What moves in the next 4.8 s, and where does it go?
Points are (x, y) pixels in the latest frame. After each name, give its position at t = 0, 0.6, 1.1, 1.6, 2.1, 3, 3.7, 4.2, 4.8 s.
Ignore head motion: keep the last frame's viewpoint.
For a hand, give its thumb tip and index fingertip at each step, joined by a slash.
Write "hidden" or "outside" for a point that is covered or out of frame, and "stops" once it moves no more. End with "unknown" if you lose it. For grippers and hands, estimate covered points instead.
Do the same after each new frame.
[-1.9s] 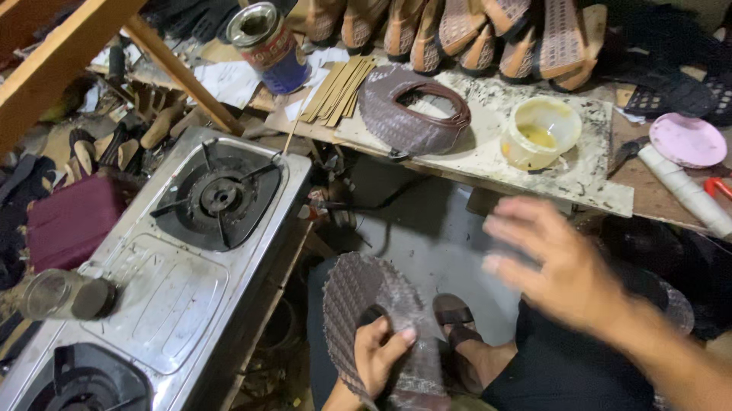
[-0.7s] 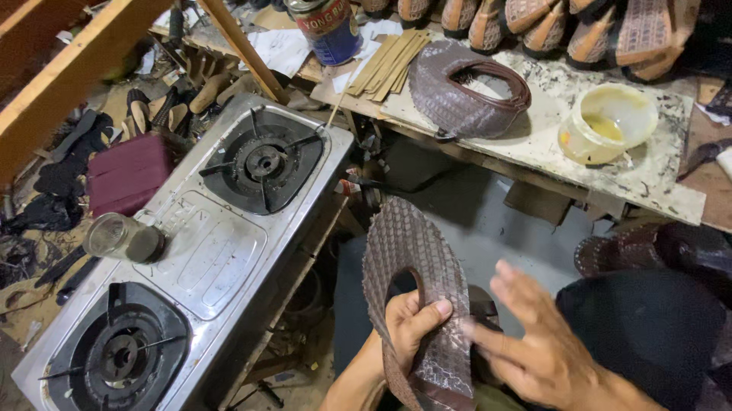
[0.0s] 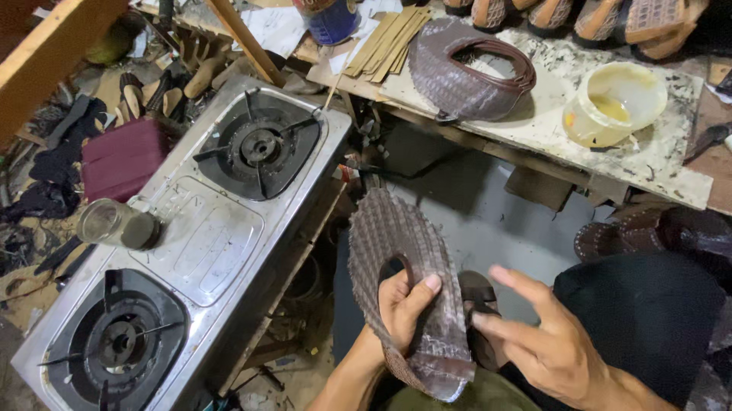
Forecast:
brown woven shoe upper: (414, 285) (370, 301) (361, 312) (410, 290) (435, 313) (392, 313) (324, 307) (398, 329) (427, 330)
left hand: (439, 280)/(453, 281) (406, 309)/(413, 310) (392, 299)/(399, 291) (432, 291)/(445, 288) (440, 295)/(455, 297) (374, 296)/(382, 284) (371, 291)/(388, 285) (436, 293)/(459, 290) (432, 295)/(444, 279)
right hand: (491, 338)/(477, 318) (563, 184)/(584, 139) (584, 115)/(612, 102) (489, 338)/(460, 312) (495, 338)/(472, 323) (579, 191)/(583, 154) (608, 113)/(626, 121) (490, 331)/(466, 309) (490, 319)/(464, 313)

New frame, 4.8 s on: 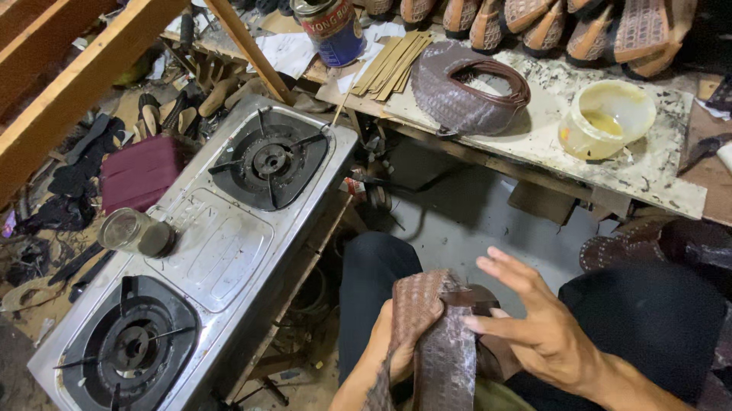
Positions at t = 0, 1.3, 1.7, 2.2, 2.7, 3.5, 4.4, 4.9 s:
brown woven shoe upper: (432, 337) (335, 316) (371, 315) (405, 323) (397, 315) (361, 304) (419, 316) (403, 314)
left hand: (436, 302)/(448, 286) (329, 296)/(341, 277) (366, 271)/(381, 269) (402, 276)/(418, 279) (387, 266)/(399, 253) (363, 266)/(374, 260) (426, 275)/(439, 269) (404, 261)/(413, 253)
right hand: (494, 326)/(468, 318) (552, 144)/(579, 115) (544, 187)/(540, 172) (469, 309)/(443, 293) (456, 320)/(446, 278) (561, 149)/(586, 122) (495, 298)/(461, 280) (476, 316)/(456, 282)

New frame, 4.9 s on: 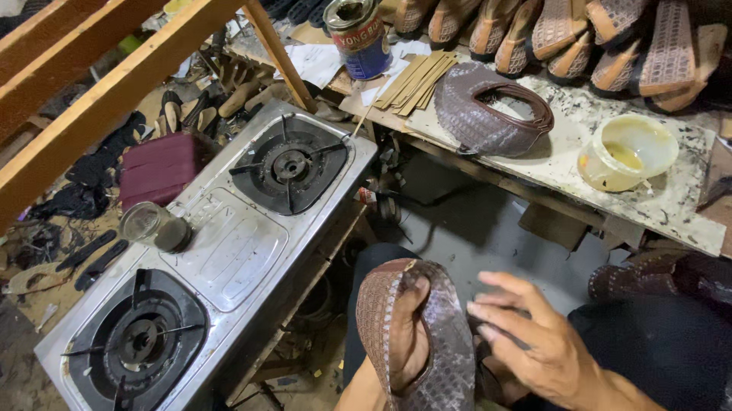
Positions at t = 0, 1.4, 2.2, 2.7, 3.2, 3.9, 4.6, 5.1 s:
brown woven shoe upper: (417, 333) (420, 324) (436, 337) (414, 331) (410, 330) (389, 320) (403, 286) (445, 282)
left hand: (421, 280)/(430, 272) (441, 319)/(458, 311) (457, 338)/(473, 336) (433, 314)/(453, 312) (421, 300)/(438, 298) (420, 313)/(426, 310) (444, 275)/(456, 275) (489, 278)/(502, 277)
right hand: (490, 341)/(473, 305) (554, 314)/(538, 289) (517, 339)/(488, 319) (503, 340)/(482, 335) (479, 382)/(483, 310) (605, 220)/(621, 190) (628, 192)/(639, 201) (538, 280)/(511, 258)

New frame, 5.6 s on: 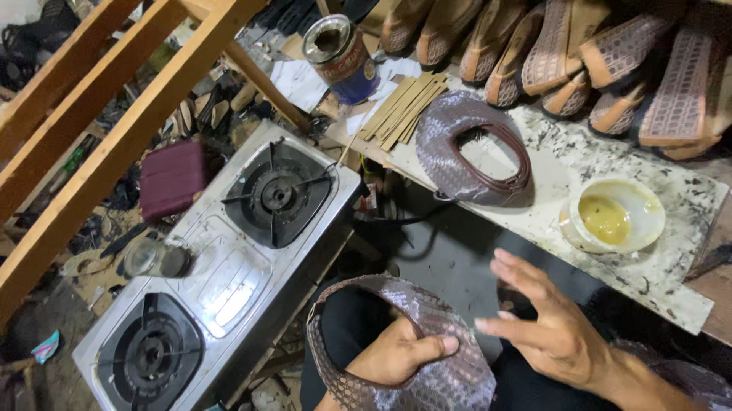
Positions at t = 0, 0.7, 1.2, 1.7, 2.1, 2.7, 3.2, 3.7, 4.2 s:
brown woven shoe upper: (403, 345) (374, 353) (363, 349) (366, 348) (357, 346) (351, 349) (357, 347) (353, 347) (349, 348)
left hand: (452, 344)/(466, 327) (415, 328)/(432, 323) (410, 336)/(427, 325) (414, 345)/(431, 323) (403, 337)/(422, 323) (403, 332)/(422, 324) (407, 331)/(428, 319) (403, 321)/(422, 319) (392, 311)/(407, 299)
right hand: (500, 324)/(476, 321) (465, 361)/(453, 326) (592, 251)/(621, 245) (472, 332)/(435, 316) (472, 330)/(441, 317) (562, 243)/(589, 209) (479, 363)/(464, 330) (479, 348)/(452, 331) (459, 364)/(434, 341)

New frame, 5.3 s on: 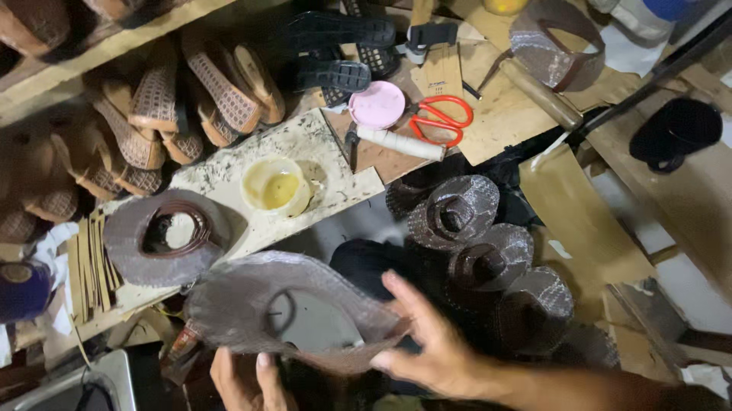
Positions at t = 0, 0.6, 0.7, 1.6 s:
brown woven shoe upper: (292, 311) (446, 198) (432, 186) hidden
left hand: (254, 355)/(225, 336) (213, 373)/(178, 368) (215, 373)/(180, 369) (200, 379)/(177, 377)
right hand: (386, 364)/(395, 280) (484, 186)/(500, 164) (470, 166)/(478, 156) (344, 208)/(336, 184)

